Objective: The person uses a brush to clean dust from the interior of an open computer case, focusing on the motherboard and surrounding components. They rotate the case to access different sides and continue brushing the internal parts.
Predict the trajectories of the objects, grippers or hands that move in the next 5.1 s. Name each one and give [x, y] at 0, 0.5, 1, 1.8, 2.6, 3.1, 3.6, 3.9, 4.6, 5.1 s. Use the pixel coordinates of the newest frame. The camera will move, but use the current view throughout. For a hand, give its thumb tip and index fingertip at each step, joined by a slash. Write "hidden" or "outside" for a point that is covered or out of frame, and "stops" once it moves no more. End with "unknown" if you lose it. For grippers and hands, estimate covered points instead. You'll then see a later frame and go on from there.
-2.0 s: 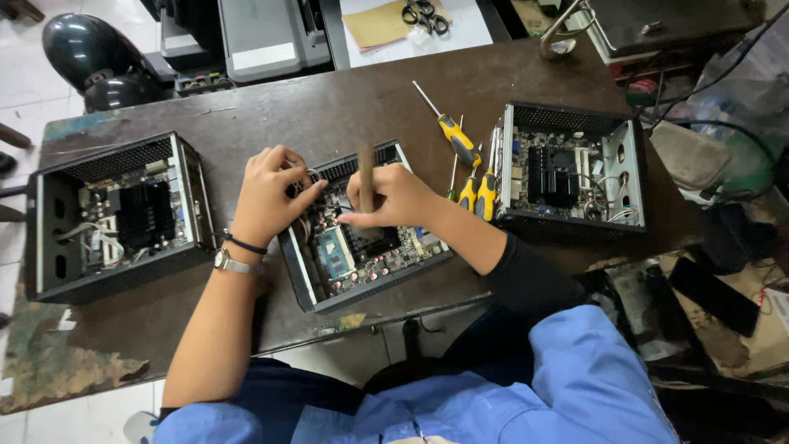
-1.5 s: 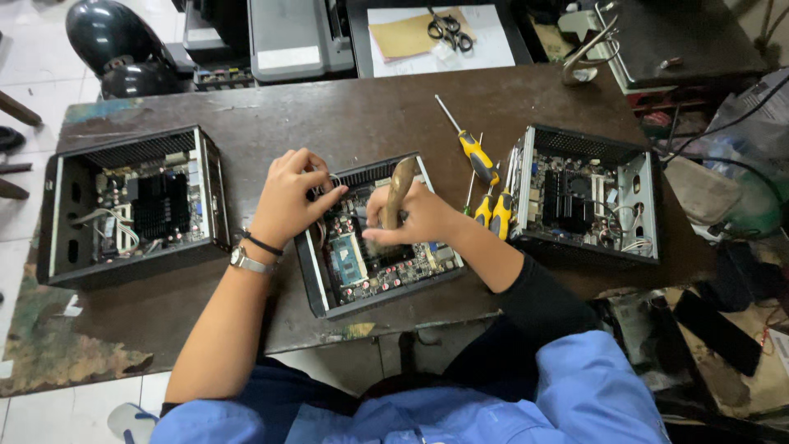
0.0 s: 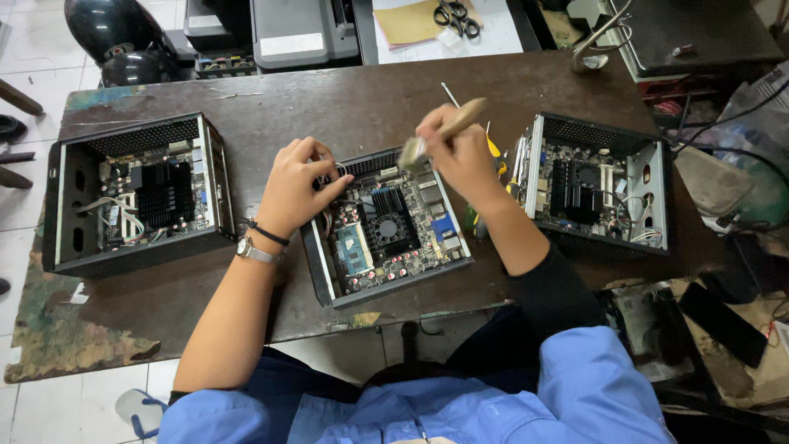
wooden-handled paintbrush: [441, 133] [421, 170] [410, 182] [402, 194] [383, 219] [399, 194] [400, 206] [407, 204] [423, 169] [384, 225]
left hand: [348, 178]/[333, 183] [348, 179]/[333, 183] [348, 178]/[333, 183] [349, 177]/[334, 183] [348, 178]/[331, 183] [347, 177]/[331, 182] [347, 177]/[331, 181] [347, 177]/[330, 182] [348, 239]/[350, 171] [311, 197]/[346, 154]
right hand: [419, 126]/[421, 132] [402, 160]/[421, 171] [397, 186]/[423, 201] [387, 195]/[413, 206] [375, 230]/[411, 232] [383, 187]/[407, 197] [384, 214]/[409, 226] [386, 221]/[407, 245] [404, 162]/[408, 164] [351, 248]/[347, 232]

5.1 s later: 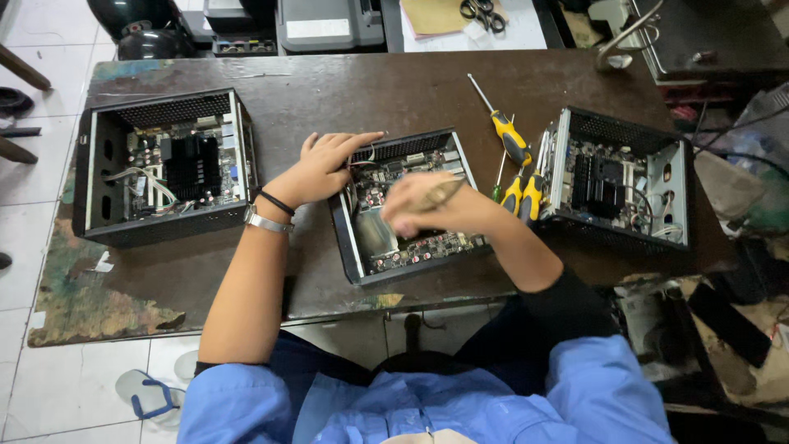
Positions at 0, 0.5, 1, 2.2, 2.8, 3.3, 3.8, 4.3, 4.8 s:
wooden-handled paintbrush: [419, 205] [385, 196] [385, 195] [389, 198] [391, 217] [386, 226] [454, 160] [416, 107] [372, 147]
left hand: [341, 176]/[378, 135] [358, 185]/[384, 137] [350, 179]/[381, 137] [349, 175]/[372, 131] [361, 170]/[375, 145] [366, 175]/[377, 144] [360, 163]/[354, 154] [359, 181]/[382, 171] [402, 213]/[384, 181]
right hand: [387, 225]/[381, 211] [367, 214]/[361, 196] [368, 207]/[363, 195] [378, 209]/[364, 193] [383, 225]/[369, 216] [373, 230]/[369, 216] [438, 168]/[428, 151] [405, 113]/[406, 85] [356, 160]/[360, 149]

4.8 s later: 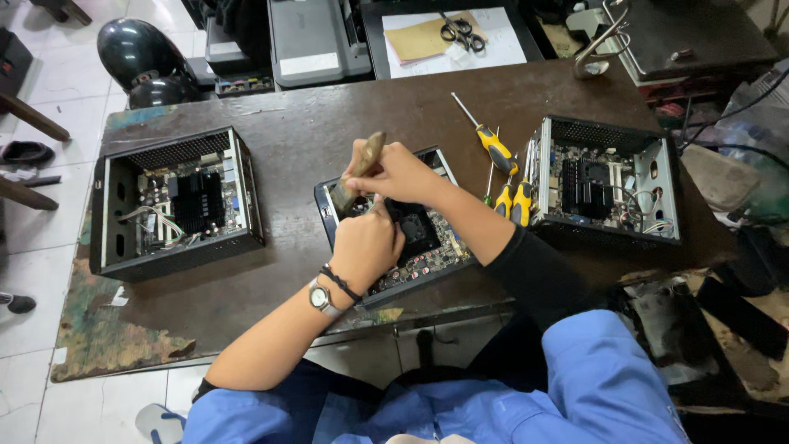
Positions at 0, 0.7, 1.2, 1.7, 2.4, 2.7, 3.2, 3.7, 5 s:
wooden-handled paintbrush: [360, 170] [384, 170] [452, 142] [487, 116] [522, 246] [464, 285] [466, 295] [380, 320] [424, 322]
open black computer case with fan and teal module: [397, 228] [403, 232] [404, 229] [407, 230] [356, 203] [351, 196] [357, 213] stops
left hand: [396, 230]/[377, 200] [397, 233]/[378, 203] [402, 206]/[379, 173] [486, 276]/[460, 279] [368, 281]/[359, 244] [386, 268]/[370, 268] [347, 287]/[301, 253] [363, 293]/[299, 257] [334, 302]/[304, 258]
right hand: [346, 183]/[350, 173] [370, 177]/[374, 165] [444, 145]/[440, 141] [476, 104]/[479, 103] [541, 265]/[529, 232] [470, 298]/[459, 273] [463, 311]/[453, 296] [406, 335]/[388, 327] [420, 329]/[406, 329]

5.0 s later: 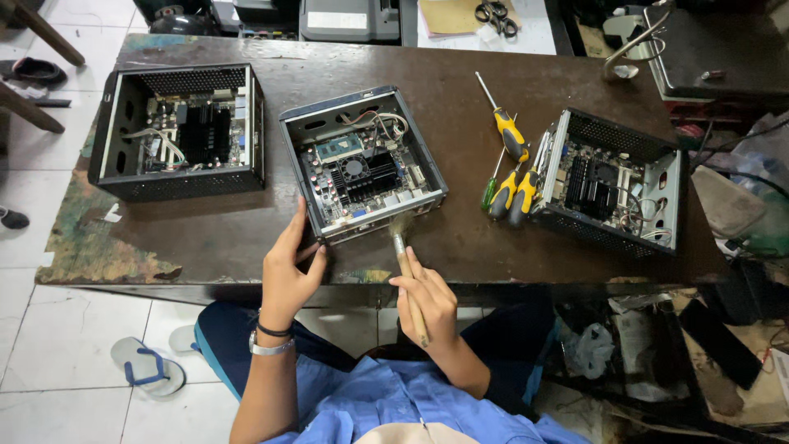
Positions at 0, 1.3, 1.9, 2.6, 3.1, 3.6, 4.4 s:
wooden-handled paintbrush: [409, 279] [376, 287] [382, 290] [420, 269] [444, 267] [483, 258] [502, 266]
left hand: [323, 249]/[301, 198] [319, 251]/[304, 201] [318, 251]/[302, 203] [310, 261]/[303, 203] [311, 249]/[300, 210] [422, 211]/[431, 191] [448, 226]/[436, 213]
right hand: [404, 285]/[390, 284] [382, 308]/[366, 308] [381, 305]/[367, 303] [419, 286]/[402, 286] [443, 275]/[429, 271] [482, 273]/[469, 271] [503, 277]/[490, 275]

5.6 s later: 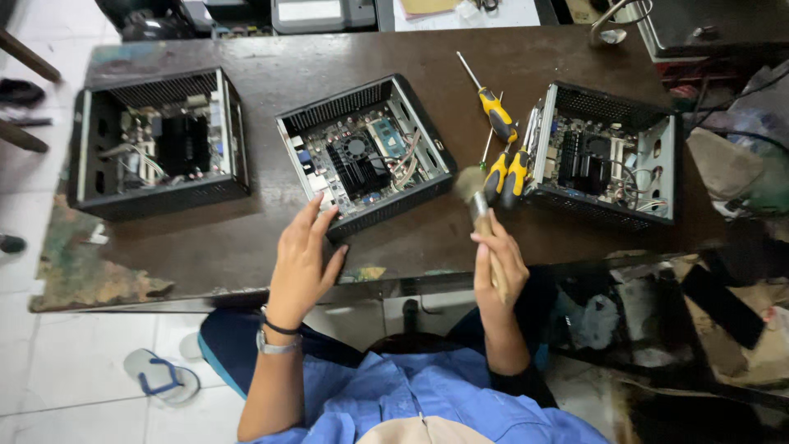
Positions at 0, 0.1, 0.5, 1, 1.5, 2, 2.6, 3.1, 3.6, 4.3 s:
wooden-handled paintbrush: [486, 234] [468, 238] [414, 259] [377, 288] [395, 274] [466, 242] [448, 251] [372, 291] [454, 249] [468, 244]
right hand: [483, 243]/[471, 237] [463, 250]/[449, 247] [417, 275]/[402, 277] [375, 303]/[361, 302] [394, 292]/[383, 291] [463, 254]/[450, 249] [447, 260]/[433, 261] [373, 305]/[359, 303] [454, 259]/[436, 257] [468, 252]/[455, 249]

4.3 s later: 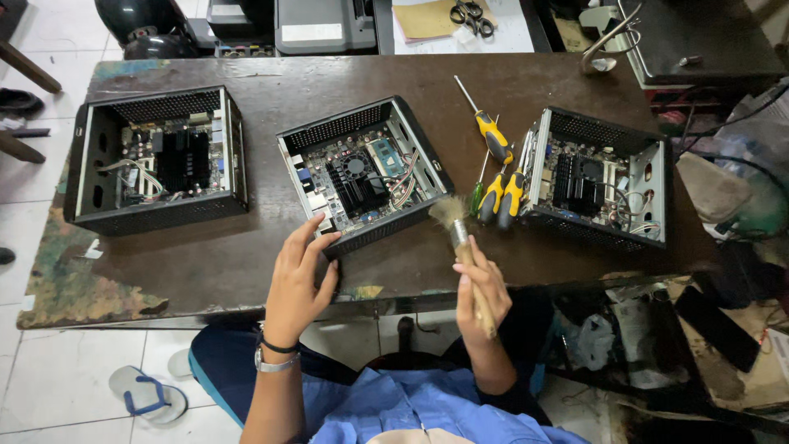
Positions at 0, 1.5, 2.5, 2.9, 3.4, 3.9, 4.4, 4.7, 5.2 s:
wooden-handled paintbrush: [466, 264] [463, 265] [423, 271] [403, 288] [370, 307] [475, 260] [404, 285] [463, 261] [438, 275]
right hand: [466, 272]/[453, 269] [460, 276]/[447, 272] [421, 291]/[405, 289] [406, 307]/[390, 305] [374, 328]/[358, 323] [470, 267]/[457, 263] [412, 304]/[394, 301] [461, 277]/[447, 269] [437, 283]/[421, 282]

